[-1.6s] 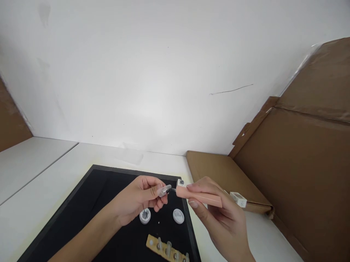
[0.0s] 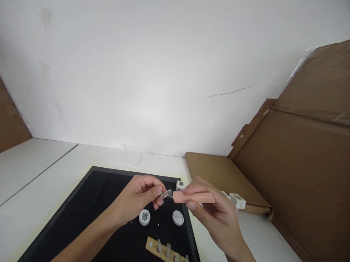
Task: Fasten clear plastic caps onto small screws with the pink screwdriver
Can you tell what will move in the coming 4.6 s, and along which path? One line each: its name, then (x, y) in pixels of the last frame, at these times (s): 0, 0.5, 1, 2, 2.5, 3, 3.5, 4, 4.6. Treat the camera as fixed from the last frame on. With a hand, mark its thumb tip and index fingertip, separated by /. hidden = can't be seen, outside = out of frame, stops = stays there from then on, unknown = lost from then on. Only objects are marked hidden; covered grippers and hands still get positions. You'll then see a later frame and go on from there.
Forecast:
pink-handled brush: (192, 197) (199, 194) (192, 198) (193, 195) (192, 201) (199, 195) (199, 191) (205, 189) (199, 198)
clear nail tip on a metal stand: (166, 194) (164, 196) (166, 193) (166, 197) (168, 194) (167, 195) (167, 196) (168, 194) (167, 186)
left hand: (170, 184)/(166, 196) (167, 185)/(164, 198) (169, 182)/(166, 195) (161, 185)/(165, 196) (160, 184)/(164, 193) (160, 184)/(164, 193) (160, 184)/(165, 194) (161, 185)/(166, 193) (170, 178)/(168, 188)
right hand: (186, 198)/(183, 202) (193, 192)/(188, 197) (183, 198)/(180, 202) (186, 194)/(183, 200) (186, 200)/(181, 205) (191, 195)/(187, 201) (192, 192)/(188, 199) (197, 190)/(193, 194) (191, 200)/(185, 198)

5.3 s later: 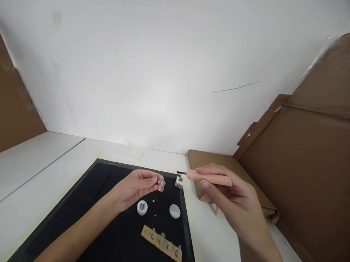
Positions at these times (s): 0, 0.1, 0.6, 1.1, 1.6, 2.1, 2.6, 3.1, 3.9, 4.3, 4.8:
pink-handled brush: (207, 178) (223, 183) (228, 183) (230, 184) (233, 184) (223, 173) (219, 174) (217, 175) (210, 172) (207, 172) (207, 172)
clear nail tip on a metal stand: (161, 184) (165, 186) (142, 219) (140, 218) (143, 221) (148, 226) (147, 229) (147, 226) (147, 226) (146, 231) (146, 230)
left hand: (161, 177)/(163, 179) (165, 189)/(165, 185) (147, 219)/(146, 218) (142, 221)/(143, 227) (146, 223)/(143, 225) (149, 228)/(149, 229) (148, 230)/(150, 233) (145, 239)/(144, 242) (150, 233)/(154, 229) (146, 234)/(152, 234) (147, 233)/(152, 233)
right hand: (199, 176)/(191, 177) (213, 181)/(205, 180) (222, 182)/(214, 182) (219, 182)/(218, 180) (222, 182)/(221, 181) (216, 172)/(213, 173) (211, 174)/(207, 172) (209, 173)/(205, 174) (204, 172)/(201, 174) (202, 171)/(199, 173) (201, 171)/(198, 172)

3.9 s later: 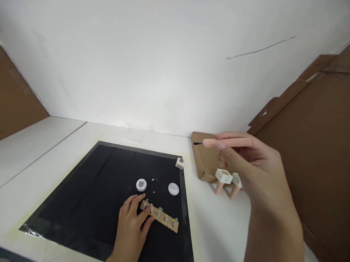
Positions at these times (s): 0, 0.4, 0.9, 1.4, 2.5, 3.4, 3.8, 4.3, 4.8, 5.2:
pink-handled brush: (225, 143) (220, 143) (220, 143) (220, 143) (202, 144) (188, 144) (174, 137) (175, 140) (177, 141) (177, 139)
clear nail tip on a metal stand: (152, 209) (150, 214) (150, 214) (152, 209) (157, 187) (171, 152) (159, 145) (158, 150) (154, 146) (154, 147)
left hand: (147, 212)/(151, 208) (143, 212)/(149, 212) (144, 211)/(150, 211) (147, 210)/(152, 208) (152, 183)/(165, 180) (172, 151)/(187, 156) (163, 143)/(175, 146) (160, 150)/(176, 146) (158, 150)/(171, 146) (156, 150)/(168, 147)
right hand: (216, 142)/(211, 145) (212, 142)/(208, 144) (211, 142)/(207, 144) (211, 143)/(208, 145) (193, 147)/(185, 146) (181, 149)/(167, 144) (168, 141)/(158, 139) (168, 148)/(158, 142) (169, 148)/(158, 139) (171, 146)/(158, 136)

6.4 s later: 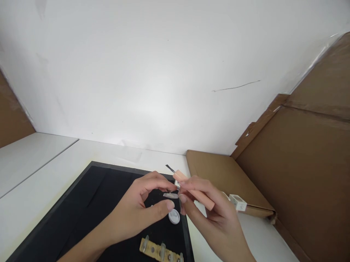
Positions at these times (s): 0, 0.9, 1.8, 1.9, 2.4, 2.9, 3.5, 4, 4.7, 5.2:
pink-handled brush: (192, 188) (151, 205) (141, 214) (141, 215) (142, 215) (161, 197) (195, 196) (194, 196) (199, 198) (195, 201)
clear nail tip on a metal stand: (171, 195) (154, 173) (152, 170) (152, 170) (152, 169) (152, 171) (163, 192) (166, 192) (160, 191) (166, 189)
left hand: (174, 201)/(181, 193) (153, 175)/(155, 173) (152, 171)/(154, 172) (152, 171)/(154, 172) (152, 171)/(154, 173) (151, 173)/(153, 173) (161, 194)/(163, 194) (163, 193)/(165, 195) (162, 191)/(164, 197) (164, 191)/(166, 196)
right hand: (184, 194)/(178, 191) (146, 210)/(146, 211) (142, 219)/(139, 209) (142, 220)/(139, 209) (141, 217)/(139, 210) (165, 193)/(155, 200) (194, 199)/(183, 195) (192, 198)/(179, 195) (199, 201)/(183, 193) (192, 201)/(177, 192)

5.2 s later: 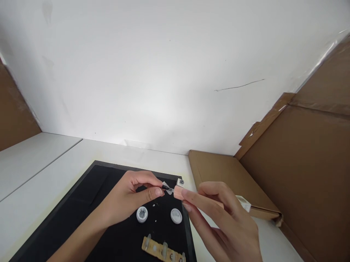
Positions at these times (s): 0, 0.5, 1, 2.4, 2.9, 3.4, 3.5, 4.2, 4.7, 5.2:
pink-handled brush: (196, 199) (198, 203) (200, 204) (193, 205) (195, 205) (204, 204) (207, 206) (201, 204) (206, 195) (219, 199)
clear nail tip on a metal stand: (167, 187) (166, 186) (167, 187) (170, 194) (170, 196) (167, 195) (166, 193) (168, 199) (162, 188) (159, 176)
left hand: (165, 189)/(167, 194) (165, 186)/(166, 190) (164, 184)/(166, 192) (167, 183)/(165, 192) (167, 187)/(165, 197) (165, 182)/(163, 192) (163, 180)/(163, 190) (167, 182)/(165, 194) (161, 177)/(161, 185) (162, 181)/(160, 180)
right hand: (192, 200)/(177, 190) (196, 204)/(181, 195) (199, 206)/(184, 197) (184, 198)/(186, 205) (185, 199)/(186, 204) (193, 195)/(196, 200) (194, 196)/(199, 202) (189, 198)/(192, 201) (195, 189)/(199, 193) (207, 191)/(211, 196)

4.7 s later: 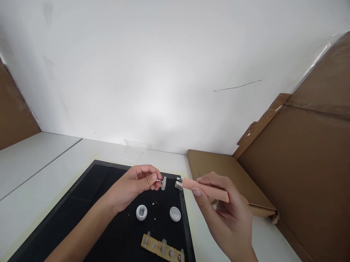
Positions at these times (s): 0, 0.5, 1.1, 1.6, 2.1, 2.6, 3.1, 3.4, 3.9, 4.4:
pink-handled brush: (204, 189) (216, 192) (224, 201) (211, 198) (202, 197) (198, 198) (230, 188) (221, 186) (201, 184) (203, 181)
clear nail tip on a metal stand: (164, 183) (160, 173) (152, 201) (153, 204) (153, 204) (153, 204) (153, 204) hidden hidden hidden
small white gel jar: (141, 213) (141, 213) (141, 213) (141, 213) (141, 213) (145, 196) (170, 193) (169, 196) stops
left hand: (162, 173)/(162, 181) (163, 178)/(160, 177) (152, 207)/(152, 205) (137, 194)/(142, 192) (134, 233)/(144, 214) (151, 216)/(149, 196) (185, 205)/(193, 193) (179, 194)/(190, 189) (170, 184)/(183, 187) (175, 189)/(184, 190)
right hand: (194, 184)/(198, 187) (205, 185)/(209, 190) (213, 194)/(219, 199) (201, 196)/(205, 206) (198, 199)/(205, 211) (193, 196)/(190, 205) (218, 192)/(210, 188) (204, 193)/(202, 189) (189, 188)/(185, 183) (193, 187)/(191, 184)

